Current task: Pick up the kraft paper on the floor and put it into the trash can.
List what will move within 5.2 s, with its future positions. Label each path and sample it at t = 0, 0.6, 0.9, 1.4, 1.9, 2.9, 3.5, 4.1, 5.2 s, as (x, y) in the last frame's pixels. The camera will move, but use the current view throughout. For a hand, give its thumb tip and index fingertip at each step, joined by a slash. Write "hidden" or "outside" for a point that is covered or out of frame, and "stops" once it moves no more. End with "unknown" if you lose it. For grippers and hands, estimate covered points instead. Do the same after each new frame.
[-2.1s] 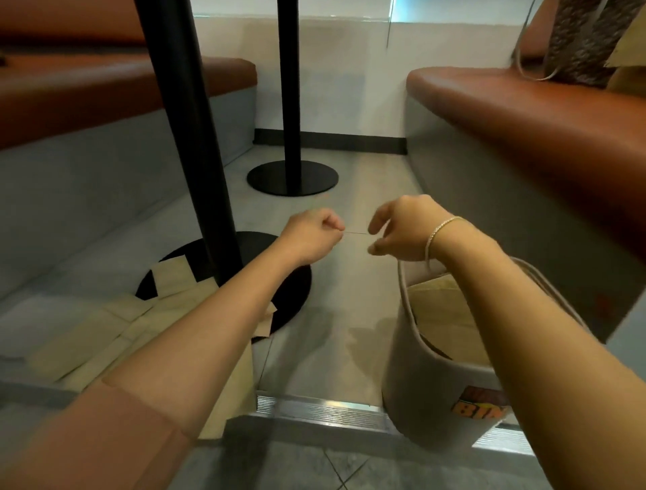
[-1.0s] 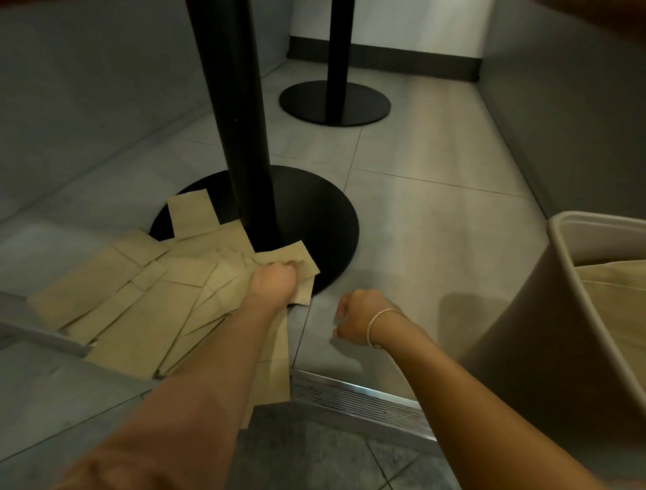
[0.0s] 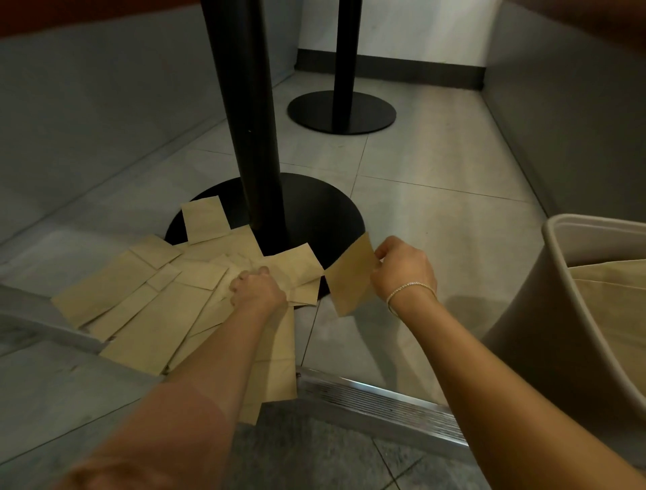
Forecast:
small kraft paper bag: (351, 275) (353, 269) (382, 221) outside outside (630, 312) hidden hidden hidden
small kraft paper bag: hidden (256, 279) (325, 251) outside outside (633, 268) hidden hidden hidden
small kraft paper bag: (293, 267) (293, 267) (293, 267) (293, 267) (293, 267) (293, 267) (293, 267) (293, 267) (351, 216)
left hand: (276, 294)/(260, 273) (282, 280)/(270, 283) (334, 219)/(332, 235) outside outside outside (293, 279)/(283, 276) (311, 287)/(284, 262) (337, 184)/(341, 200)
right hand: (386, 264)/(380, 250) (392, 253)/(378, 247) (432, 202)/(416, 189) outside outside outside (351, 268)/(356, 266) (317, 315)/(322, 301) (406, 197)/(395, 192)

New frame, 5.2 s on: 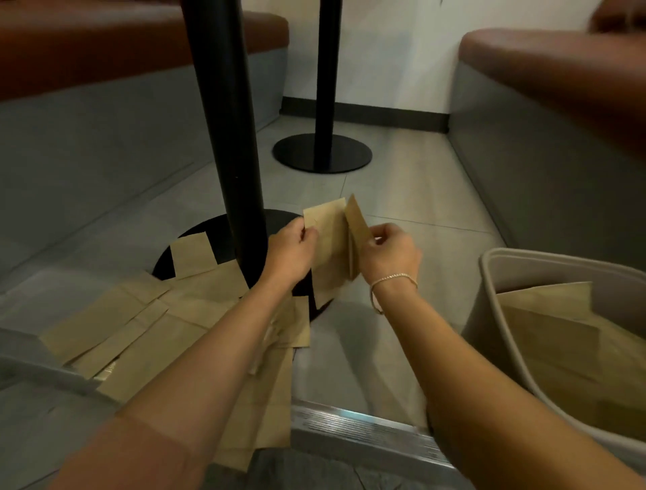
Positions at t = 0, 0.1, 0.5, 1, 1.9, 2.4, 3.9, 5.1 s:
small kraft paper bag: (327, 251) (342, 235) (521, 148) outside hidden hidden hidden hidden
small kraft paper bag: (356, 234) (375, 216) (631, 163) (631, 392) hidden hidden hidden hidden
large kraft paper bag: (156, 349) (156, 349) (156, 349) (156, 349) (156, 349) (156, 349) (182, 328) (427, 169)
small kraft paper bag: hidden hidden hidden hidden hidden (231, 325) (249, 325) (438, 151)
left hand: (314, 223)/(318, 236) (324, 200)/(332, 204) (478, 72)/(484, 75) (642, 154)/outside (275, 274)/(274, 269) (204, 355)/(179, 342) (199, 350)/(193, 354) (389, 168)/(387, 159)
right hand: (372, 234)/(364, 229) (393, 207)/(384, 201) outside/(642, 101) outside (291, 285)/(296, 278) (241, 331)/(251, 316) (239, 333)/(276, 323) (458, 140)/(447, 145)

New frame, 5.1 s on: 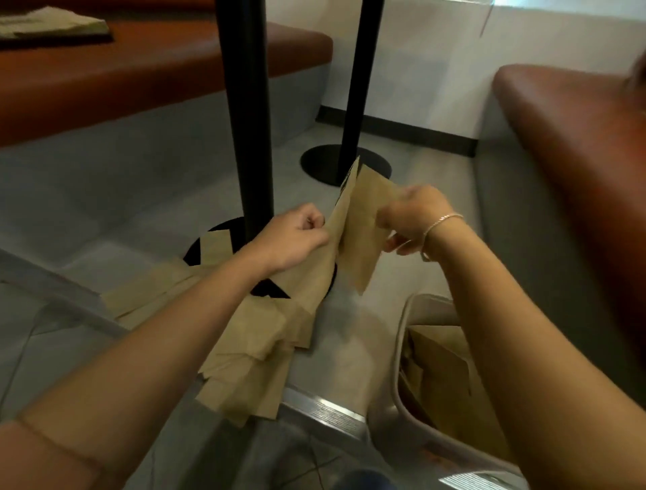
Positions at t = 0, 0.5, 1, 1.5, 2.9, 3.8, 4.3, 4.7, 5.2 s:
large kraft paper bag: (319, 258) (419, 302) (482, 284) (503, 373) hidden hidden hidden hidden hidden
small kraft paper bag: (365, 227) (476, 379) (476, 379) hidden hidden hidden hidden hidden hidden
medium kraft paper bag: hidden hidden hidden hidden (227, 329) (238, 340) (268, 251) (391, 204) (473, 277)
small kraft paper bag: hidden hidden hidden hidden (263, 321) (264, 331) (303, 275) (487, 289) (465, 404)
left hand: (330, 235)/(324, 233) (444, 257)/(442, 256) (448, 254)/(450, 253) (381, 260)/(384, 257) (224, 313)/(217, 311) (226, 318)/(234, 309) (275, 233)/(270, 227) (393, 179)/(396, 170) (465, 257)/(457, 254)
right hand: (384, 219)/(382, 219) (480, 292)/(492, 238) (528, 264)/(536, 246) (471, 314)/(476, 302) (268, 332)/(281, 324) (266, 328)/(272, 328) (327, 244)/(316, 243) (481, 209)/(466, 213) (498, 233)/(507, 190)

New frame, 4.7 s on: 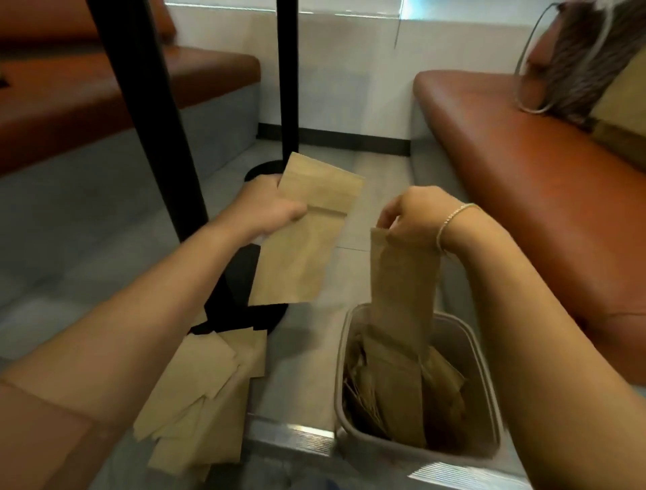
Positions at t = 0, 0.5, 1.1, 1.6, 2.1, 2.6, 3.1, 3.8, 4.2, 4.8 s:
medium kraft paper bag: (306, 230) (386, 288) (434, 331) (401, 391) (401, 381) hidden hidden hidden hidden hidden
small kraft paper bag: (403, 295) (400, 406) (400, 406) hidden hidden hidden hidden hidden hidden hidden
medium kraft paper bag: hidden hidden hidden hidden hidden hidden hidden (162, 373) (160, 366) (177, 275)
small kraft paper bag: hidden hidden hidden hidden hidden (210, 353) (210, 349) (212, 355) (212, 354) (235, 277)
left hand: (304, 207)/(307, 197) (377, 271)/(373, 267) (354, 277)/(350, 268) (331, 291)/(327, 284) (224, 319)/(219, 317) (163, 365)/(154, 366) (157, 362)/(150, 358) (130, 330)/(143, 323) (130, 334)/(144, 324) (159, 257)/(169, 241)
right hand: (380, 227)/(373, 230) (398, 247)/(402, 205) (429, 276)/(422, 267) (397, 359)/(395, 344) (238, 326)/(247, 317) (204, 376)/(224, 348) (224, 364)/(228, 347) (210, 368)/(234, 335) (228, 354)/(230, 343) (262, 271)/(258, 270)

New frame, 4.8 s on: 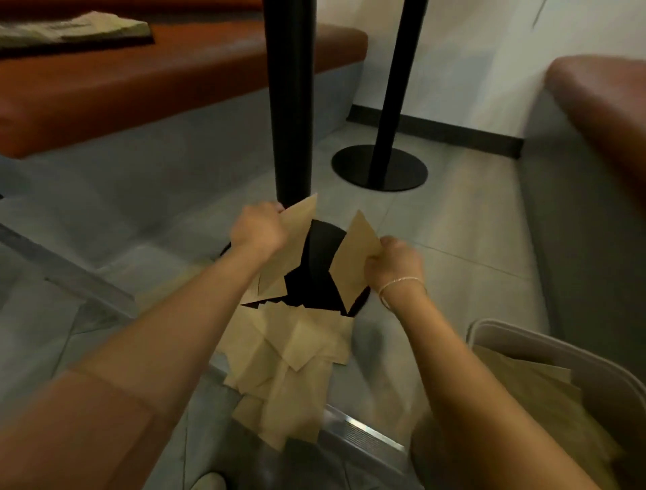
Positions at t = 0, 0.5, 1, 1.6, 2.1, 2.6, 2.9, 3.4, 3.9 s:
medium kraft paper bag: (286, 245) (495, 235) (579, 342) (569, 443) (569, 443) hidden hidden hidden hidden
small kraft paper bag: (354, 261) outside outside hidden hidden hidden hidden hidden hidden
small kraft paper bag: hidden hidden hidden hidden (297, 337) (297, 337) (297, 337) (285, 340) (288, 302)
large kraft paper bag: hidden hidden hidden hidden hidden (257, 360) (257, 360) (265, 370) (267, 348)
left hand: (276, 224)/(285, 209) (505, 199)/(510, 182) outside (573, 298)/(554, 276) (350, 295)/(341, 287) (236, 338)/(223, 335) (257, 347)/(241, 323) (254, 344)/(244, 326) (259, 297)/(257, 296)
right hand: (380, 259)/(372, 257) outside/(640, 304) outside/(631, 265) (595, 358)/(584, 334) (346, 309)/(356, 290) (299, 352)/(317, 332) (305, 352)/(326, 331) (319, 336)/(323, 333) (334, 297)/(333, 295)

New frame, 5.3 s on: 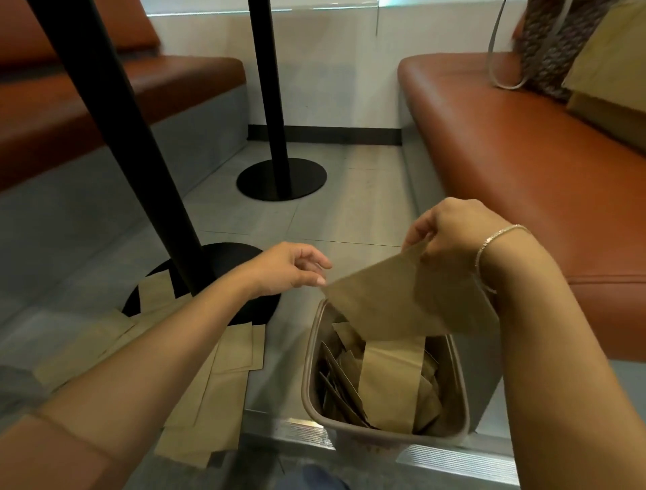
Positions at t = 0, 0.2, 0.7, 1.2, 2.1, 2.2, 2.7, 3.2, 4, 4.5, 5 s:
large kraft paper bag: (414, 298) (422, 346) (423, 376) (423, 376) (423, 376) (423, 376) (423, 376) (423, 376) (423, 376) hidden hidden
medium kraft paper bag: hidden hidden (236, 349) (236, 349) (221, 347) (219, 342) (222, 285) (359, 249) (370, 382) hidden hidden
medium kraft paper bag: hidden hidden (180, 380) (180, 380) (197, 396) (198, 390) (148, 295) (272, 200) (398, 288) (377, 359) (377, 359)
left hand: (327, 281)/(333, 268) (319, 279)/(322, 267) (230, 306)/(232, 297) (167, 366)/(163, 363) (186, 390)/(162, 387) (186, 389)/(158, 384) (139, 313)/(129, 307) (254, 223)/(247, 211) (348, 282)/(351, 263) (243, 293)/(240, 280) (187, 359)/(178, 343)
right hand: (421, 252)/(397, 253) (422, 296)/(404, 290) (250, 310)/(263, 286) (219, 364)/(231, 349) (228, 349)/(231, 346) (227, 345)/(230, 342) (228, 287)/(227, 292) (392, 209)/(371, 211) (414, 243)/(392, 245) (289, 273)/(294, 249) (232, 356)/(241, 350)

